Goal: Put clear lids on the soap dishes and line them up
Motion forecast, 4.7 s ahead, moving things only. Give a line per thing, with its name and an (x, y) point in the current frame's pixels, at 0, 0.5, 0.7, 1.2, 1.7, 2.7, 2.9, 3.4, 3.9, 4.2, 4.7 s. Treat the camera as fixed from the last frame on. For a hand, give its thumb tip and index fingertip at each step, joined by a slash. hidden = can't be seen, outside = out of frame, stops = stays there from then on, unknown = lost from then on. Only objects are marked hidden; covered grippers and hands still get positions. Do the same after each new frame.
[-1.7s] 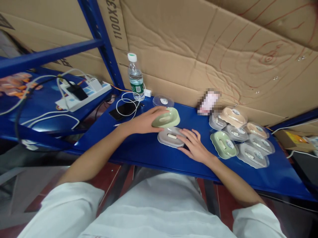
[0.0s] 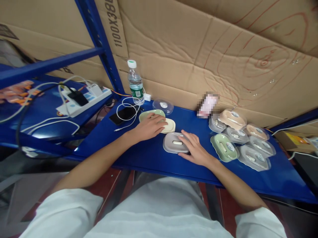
gray soap dish: (176, 143) (177, 143) (177, 143) (178, 142) (181, 144) (222, 121) (271, 121) (254, 129) stops
green soap dish: (152, 117) (161, 123) (161, 123) (161, 123) (161, 123) (158, 123) (158, 123) (154, 120) (151, 112) (154, 116) (167, 125)
cream soap dish tray: (167, 126) (167, 126) (167, 126) (167, 126) (167, 126) (167, 126) (167, 126) (167, 126) (167, 126) (163, 124) (171, 133)
clear lid with sticker: (163, 106) (165, 106) (165, 105) (181, 115) (181, 141) (222, 118) (273, 118) (255, 127) (257, 127) stops
left hand: (163, 127)/(167, 125) (162, 109)/(169, 101) (165, 113)/(172, 103) (177, 125)/(184, 107) (182, 151)/(184, 132) (165, 124)/(167, 111) (163, 126)/(165, 115) (156, 122)/(158, 111) (154, 118)/(157, 111) (156, 123)/(162, 115) (162, 136)/(169, 117)
right hand: (180, 153)/(178, 136) (179, 154)/(174, 141) (179, 154)/(174, 141) (180, 152)/(184, 132) (183, 154)/(180, 137) (224, 132)/(232, 116) (263, 126)/(281, 119) (246, 131)/(257, 126) (219, 130)/(225, 117) (171, 140)/(166, 128) (177, 140)/(173, 128)

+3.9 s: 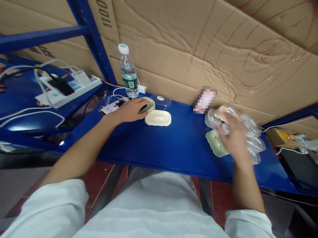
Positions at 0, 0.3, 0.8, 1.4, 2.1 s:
green soap dish: (145, 106) (147, 110) (161, 121) (167, 124) (174, 128)
cream soap dish tray: (158, 118) (158, 119) (165, 129) hidden hidden
clear lid with sticker: (160, 100) (160, 100) (160, 100) (160, 100) (169, 120)
left hand: (148, 113)/(152, 105) (150, 118)/(157, 110) (157, 132)/(164, 112) (163, 118)/(167, 108) (166, 127)/(169, 115)
right hand: (214, 127)/(221, 114) (166, 136)/(161, 123) (172, 136)/(168, 124) (172, 133)/(169, 126) (172, 135)/(176, 117)

